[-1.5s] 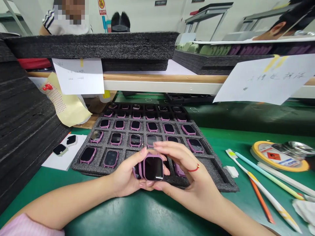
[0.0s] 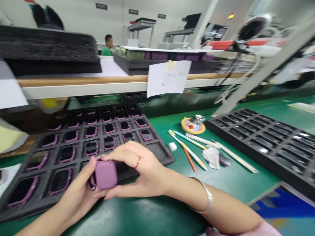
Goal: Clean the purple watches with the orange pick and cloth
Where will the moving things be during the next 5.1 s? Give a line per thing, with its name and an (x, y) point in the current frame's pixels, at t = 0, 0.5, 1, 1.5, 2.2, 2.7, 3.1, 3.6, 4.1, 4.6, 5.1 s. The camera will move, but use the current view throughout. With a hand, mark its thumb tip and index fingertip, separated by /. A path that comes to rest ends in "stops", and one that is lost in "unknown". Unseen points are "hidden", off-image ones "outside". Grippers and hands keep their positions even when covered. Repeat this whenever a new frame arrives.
purple smartwatch: (106, 174) (107, 176) (155, 148) (156, 154) stops
purple smartwatch: (93, 180) (94, 183) (94, 170) (107, 174) (104, 174) (105, 175) (104, 175) (110, 178) (108, 178) (112, 171) (112, 171)
purple smartwatch: hidden (86, 189) (87, 183) (92, 185) (88, 188) (88, 189) (88, 188) (89, 178) (89, 188) (81, 167) (102, 176)
left hand: (98, 159)/(110, 166) (98, 157)/(112, 169) (93, 153)/(105, 164) (98, 155)/(113, 169) (90, 156)/(113, 161) (90, 158)/(115, 161) (89, 158)/(112, 162) (94, 163)/(110, 169) (90, 161)/(113, 170) (69, 142)/(90, 158) (97, 151)/(112, 171)
right hand: (103, 198)/(103, 163) (103, 191)/(95, 163) (153, 154)/(149, 143) (109, 187)/(108, 178) (106, 182)/(106, 158) (113, 174)/(103, 150) (124, 185)/(93, 194) (99, 191)/(92, 167) (105, 186)/(94, 166) (112, 167)/(107, 154) (99, 185)/(104, 183)

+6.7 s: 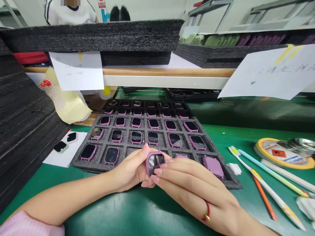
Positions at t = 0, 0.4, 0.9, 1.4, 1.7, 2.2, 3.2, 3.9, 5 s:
purple smartwatch: (156, 164) (158, 171) (154, 167) (151, 150) (134, 156) stops
stack of four purple smartwatches: hidden hidden hidden hidden hidden hidden (144, 151) (168, 170) (180, 177)
left hand: (155, 142)/(167, 163) (154, 145)/(160, 165) (156, 144)/(161, 163) (171, 202)/(164, 230) (113, 159)/(112, 165) (97, 152)/(95, 150) (163, 146)/(148, 149) (174, 146)/(172, 156) (202, 185)/(183, 159)
right hand: (169, 188)/(152, 184) (155, 178)/(155, 154) (157, 174)/(152, 152) (148, 159)/(147, 145) (147, 157)/(142, 142) (207, 146)/(190, 136) (177, 142)/(172, 130) (158, 172)/(156, 138) (161, 185)/(182, 134)

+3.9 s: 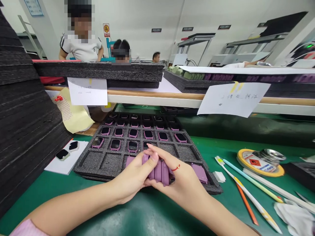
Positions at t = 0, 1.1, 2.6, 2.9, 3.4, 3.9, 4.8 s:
stack of four purple smartwatches: (157, 170) (165, 174) (164, 184) (167, 178) (169, 174) (166, 174) hidden
left hand: (160, 149)/(162, 159) (179, 177)/(169, 161) (176, 192)/(180, 174) (173, 192)/(180, 164) (187, 195)/(183, 176) (183, 195)/(170, 163) unknown
right hand: (151, 175)/(148, 145) (152, 183)/(164, 140) (178, 173)/(151, 143) (150, 193)/(160, 135) (153, 189)/(174, 134) (153, 186)/(169, 137) (234, 146)/(221, 140)

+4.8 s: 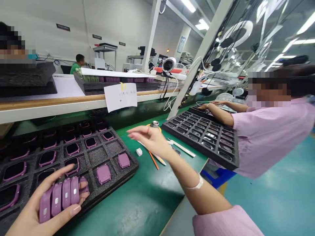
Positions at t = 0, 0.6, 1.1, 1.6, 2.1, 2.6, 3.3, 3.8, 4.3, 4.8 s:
stack of four purple smartwatches: hidden hidden (64, 200) (67, 199) (69, 202) (72, 200) stops
orange pick: (154, 161) (149, 147) (166, 121) (160, 118) (92, 178) (102, 197) (100, 188) (97, 184) (102, 186) (100, 183)
right hand: (131, 135)/(126, 133) (148, 148)/(150, 143) (155, 123)/(156, 121) (150, 118)/(152, 116) (84, 182)/(86, 190) (84, 201)/(79, 209) (84, 199)/(85, 206) (86, 191)/(92, 200) (83, 200)/(86, 207) (83, 196)/(89, 204)

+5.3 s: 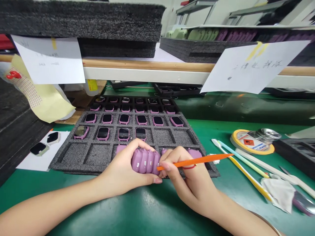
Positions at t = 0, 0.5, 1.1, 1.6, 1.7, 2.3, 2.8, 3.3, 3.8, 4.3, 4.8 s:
stack of four purple smartwatches: (146, 161) (146, 163) (146, 163) (146, 163) (146, 164) (144, 161) (142, 156) (144, 158) stops
orange pick: (195, 161) (196, 171) (190, 165) (189, 166) (189, 167) (176, 171) (156, 162) (217, 151) (196, 148) (182, 160) (292, 134)
left hand: (163, 182)/(150, 154) (163, 182)/(150, 155) (163, 184)/(151, 156) (162, 184)/(151, 157) (163, 185)/(151, 157) (159, 179)/(149, 146) (161, 177)/(144, 146) (161, 180)/(145, 147) stops
right hand: (163, 162)/(166, 173) (162, 165)/(168, 177) (160, 165)/(166, 178) (159, 163)/(164, 179) (159, 164)/(165, 180) (145, 193)/(146, 148) (135, 167)/(132, 144) (184, 133)/(173, 123) (163, 148)/(163, 154) (153, 159)/(155, 172) (222, 135)/(223, 152)

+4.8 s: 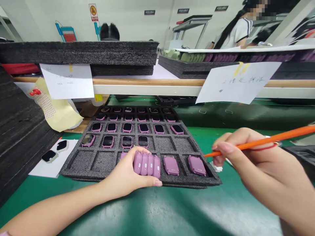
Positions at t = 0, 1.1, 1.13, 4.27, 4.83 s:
orange pick: (261, 142) (225, 167) stops
small white cloth: (217, 167) (175, 170) (171, 172) (153, 167) (157, 159)
right hand: (214, 142)/(218, 158) (184, 171)/(176, 165) (178, 175)/(169, 170) (156, 168)/(157, 166) (161, 162)/(161, 161)

